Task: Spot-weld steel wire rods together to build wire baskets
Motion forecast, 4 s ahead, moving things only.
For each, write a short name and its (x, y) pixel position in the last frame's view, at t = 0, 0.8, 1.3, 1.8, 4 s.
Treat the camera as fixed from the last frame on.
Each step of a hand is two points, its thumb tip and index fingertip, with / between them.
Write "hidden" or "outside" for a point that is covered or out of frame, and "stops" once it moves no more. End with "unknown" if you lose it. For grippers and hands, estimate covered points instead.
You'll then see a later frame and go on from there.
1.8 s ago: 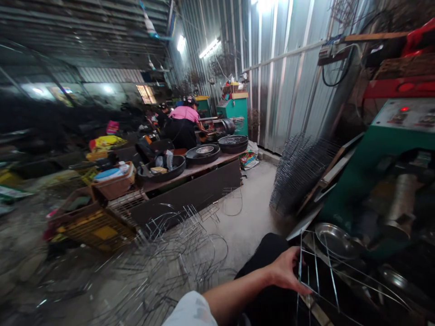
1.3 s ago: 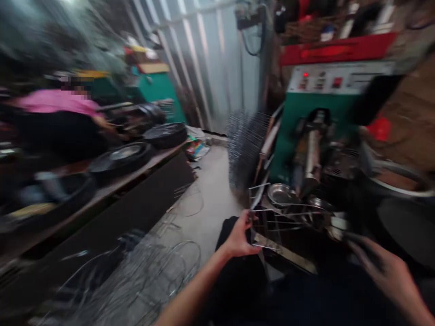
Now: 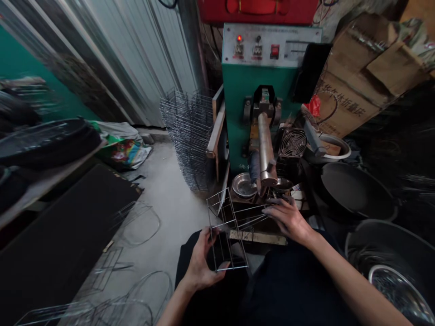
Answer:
wire basket with loop handle: (235, 228) (232, 222) (232, 218) (232, 212) (228, 211)
left hand: (224, 261)/(212, 227) (222, 251)/(208, 222) (222, 248)/(210, 220) (222, 239)/(213, 213) (204, 257)/(194, 205)
right hand: (274, 215)/(263, 212) (271, 207)/(260, 203) (268, 204)/(261, 202) (271, 196)/(270, 197) unknown

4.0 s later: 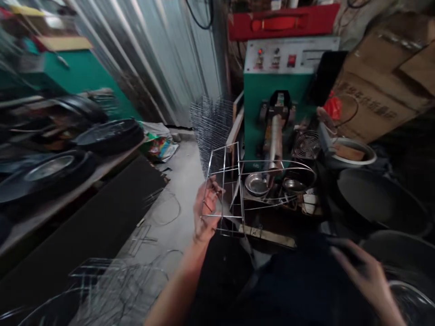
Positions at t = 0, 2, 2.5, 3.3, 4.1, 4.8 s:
wire basket with loop handle: (239, 188) (232, 174) (232, 171) (234, 161) (255, 156) (243, 188)

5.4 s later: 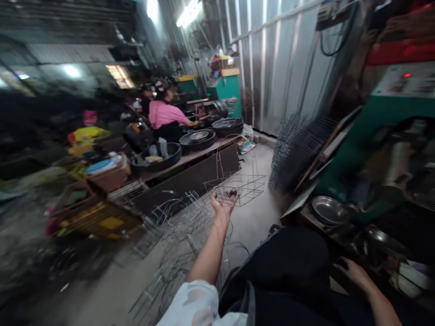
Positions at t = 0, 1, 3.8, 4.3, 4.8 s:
wire basket with loop handle: (235, 184) (112, 250) hidden hidden hidden
left hand: (218, 192)/(226, 188) (152, 221)/(158, 219) (195, 226)/(193, 222) (226, 229)/(227, 221) (221, 259)/(221, 254)

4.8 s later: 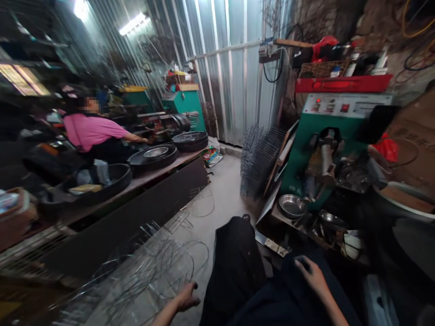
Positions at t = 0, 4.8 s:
stack of nested wire basket frames: (254, 166) (238, 181)
left hand: (199, 297)/(198, 289) (248, 188)/(242, 170)
right hand: (295, 260)/(293, 262) outside

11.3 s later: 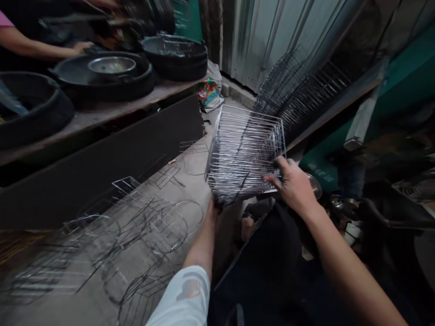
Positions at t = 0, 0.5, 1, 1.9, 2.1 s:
stack of nested wire basket frames: (246, 156) (239, 166) (251, 177) stops
rectangular wire basket frame: hidden hidden (248, 141) hidden (365, 293)
right hand: (264, 173)/(270, 165) (260, 177)/(266, 165) (321, 244)/(318, 224) (387, 324)/(373, 307) outside

